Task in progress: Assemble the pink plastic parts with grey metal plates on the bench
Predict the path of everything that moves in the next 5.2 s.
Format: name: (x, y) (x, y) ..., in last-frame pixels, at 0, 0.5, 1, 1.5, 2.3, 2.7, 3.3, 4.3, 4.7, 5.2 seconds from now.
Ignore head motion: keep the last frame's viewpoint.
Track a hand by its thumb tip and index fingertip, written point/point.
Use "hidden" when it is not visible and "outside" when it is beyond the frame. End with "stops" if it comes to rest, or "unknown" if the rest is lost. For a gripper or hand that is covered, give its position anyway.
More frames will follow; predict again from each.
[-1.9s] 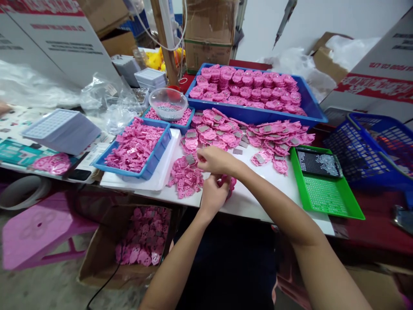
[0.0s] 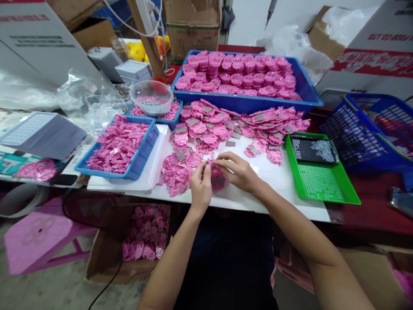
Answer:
small pink plastic clip: (212, 161) (213, 161) (214, 163) (217, 167) (214, 166) (211, 168) (214, 172) hidden hidden hidden
left hand: (178, 164)/(181, 161) (180, 165)/(183, 164) (181, 168)/(183, 161) (182, 170)/(184, 165) (183, 168)/(179, 163) (180, 169)/(179, 164) (183, 173)/(183, 169) (197, 173)/(198, 171) stops
right hand: (190, 167)/(181, 164) (188, 167)/(183, 162) (186, 166)/(181, 159) (188, 168)/(185, 168) (187, 168)/(182, 162) (187, 171)/(181, 167) (189, 172)/(189, 176) (270, 109)/(266, 109) (211, 114)/(208, 114) (213, 122)/(212, 122)

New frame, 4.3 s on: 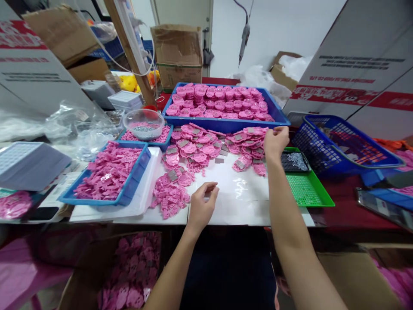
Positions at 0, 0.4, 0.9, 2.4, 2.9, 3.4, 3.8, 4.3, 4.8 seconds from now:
pink plastic shell with grey plate: hidden hidden hidden (221, 139) (209, 182) (211, 190) (207, 189) (210, 189) (210, 189)
left hand: (186, 188)/(187, 185) (185, 187)/(186, 185) (184, 187)/(186, 185) (177, 183)/(180, 181) (176, 182)/(172, 172) (179, 189)/(183, 183) (177, 184)/(176, 180) (183, 186)/(180, 181) (183, 187)/(182, 184)
right hand: (240, 128)/(238, 128) (194, 133)/(192, 133) (197, 140)/(196, 139) (200, 141)/(197, 142) (193, 183)/(184, 188) (171, 174)/(170, 175) (179, 170)/(176, 172) (180, 178)/(179, 180) (182, 179)/(183, 182)

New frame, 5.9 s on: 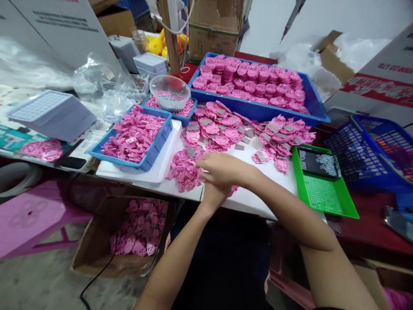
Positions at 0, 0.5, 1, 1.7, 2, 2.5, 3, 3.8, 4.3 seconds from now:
pink plastic shell with grey plate: (233, 189) (234, 186) (232, 177) (228, 181) (228, 182) (229, 185) (230, 186) (233, 183) (237, 179)
small pink plastic clip: hidden hidden (242, 158) (244, 171) (237, 169) (228, 170) (228, 170) (234, 173) (237, 175)
left hand: (202, 176)/(198, 168) (203, 175)/(201, 169) (201, 167)/(202, 166) (194, 167)/(194, 163) (194, 167)/(195, 164) (193, 167)/(196, 165) (198, 168)/(198, 167) (201, 171)/(202, 168) (204, 174)/(208, 166)
right hand: (172, 174)/(173, 174) (172, 171)/(174, 173) (213, 158)/(211, 162) (213, 169)/(209, 168) (209, 167)/(204, 166) (205, 173)/(199, 169) (207, 175)/(200, 170) (208, 173)/(206, 164) (210, 174)/(207, 167)

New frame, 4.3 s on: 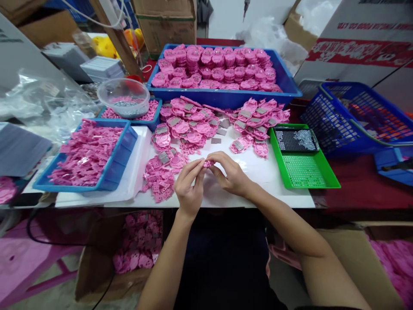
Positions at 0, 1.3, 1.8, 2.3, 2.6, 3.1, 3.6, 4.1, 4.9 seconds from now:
pink plastic shell with grey plate: (209, 167) (207, 173) (223, 167) hidden hidden hidden hidden hidden hidden
small pink plastic clip: (208, 163) (207, 168) (221, 160) hidden hidden hidden hidden hidden hidden
pink plastic shell with grey plate: hidden hidden hidden hidden hidden hidden (221, 98) (208, 165) (205, 160)
left hand: (174, 169)/(176, 160) (171, 171)/(172, 166) (179, 171)/(176, 161) (181, 169)/(180, 161) (181, 168)/(182, 163) (180, 168)/(184, 166) (179, 165)/(182, 163) (174, 164)/(168, 151) (171, 164)/(163, 154)
right hand: (181, 168)/(175, 161) (181, 171)/(175, 166) (189, 157)/(188, 156) unknown

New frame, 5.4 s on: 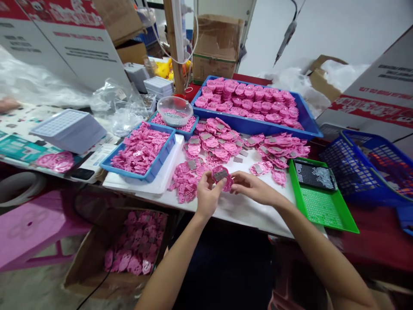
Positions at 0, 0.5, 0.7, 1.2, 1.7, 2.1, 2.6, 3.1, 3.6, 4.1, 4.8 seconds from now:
pink plastic shell with grey plate: (221, 178) (234, 194) (231, 195) (227, 193) (226, 194) (228, 196) (228, 197) (228, 196) (234, 202) (235, 200) (221, 190)
small pink plastic clip: hidden hidden hidden hidden hidden hidden hidden hidden hidden (220, 179) (234, 166)
left hand: (195, 178)/(188, 174) (203, 183)/(201, 182) (206, 186)/(201, 183) (198, 180)/(198, 181) (194, 178)/(194, 179) (198, 181)/(199, 181) (200, 181)/(199, 186) (198, 183)/(197, 190) (209, 195)/(210, 190) (211, 192)/(213, 191) (194, 175)/(193, 174)
right hand: (201, 184)/(196, 182) (201, 174)/(196, 176) (194, 163)/(191, 168) (192, 168)/(191, 169) (197, 170)/(193, 171) (201, 177)/(196, 178) (201, 179)/(197, 183) (186, 177)/(185, 182) (171, 191)/(173, 189) (190, 177)/(198, 180) (208, 163)/(202, 161)

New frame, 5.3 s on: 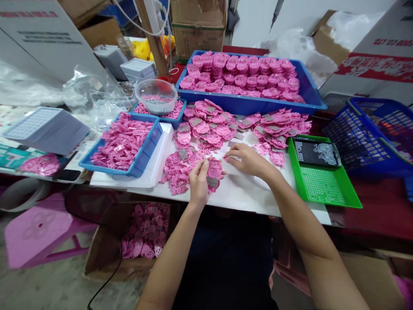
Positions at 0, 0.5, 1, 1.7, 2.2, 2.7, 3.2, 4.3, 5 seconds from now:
small pink plastic clip: (226, 158) (224, 150) (212, 159) (217, 161) (217, 164) (217, 169) (218, 169) hidden hidden
left hand: (180, 159)/(182, 159) (177, 159)/(180, 159) (177, 160)/(180, 158) (182, 165)/(181, 158) (181, 166)/(181, 161) (182, 168)/(181, 164) (182, 167)/(180, 163) (191, 169)/(192, 163) (187, 164)/(188, 158)
right hand: (196, 159)/(193, 159) (195, 154)/(193, 151) (188, 164)/(182, 162) (188, 165)/(183, 157) (185, 166)/(181, 162) (188, 167)/(185, 166) (190, 167)/(186, 166) (239, 108)/(237, 107) (220, 128)/(221, 124)

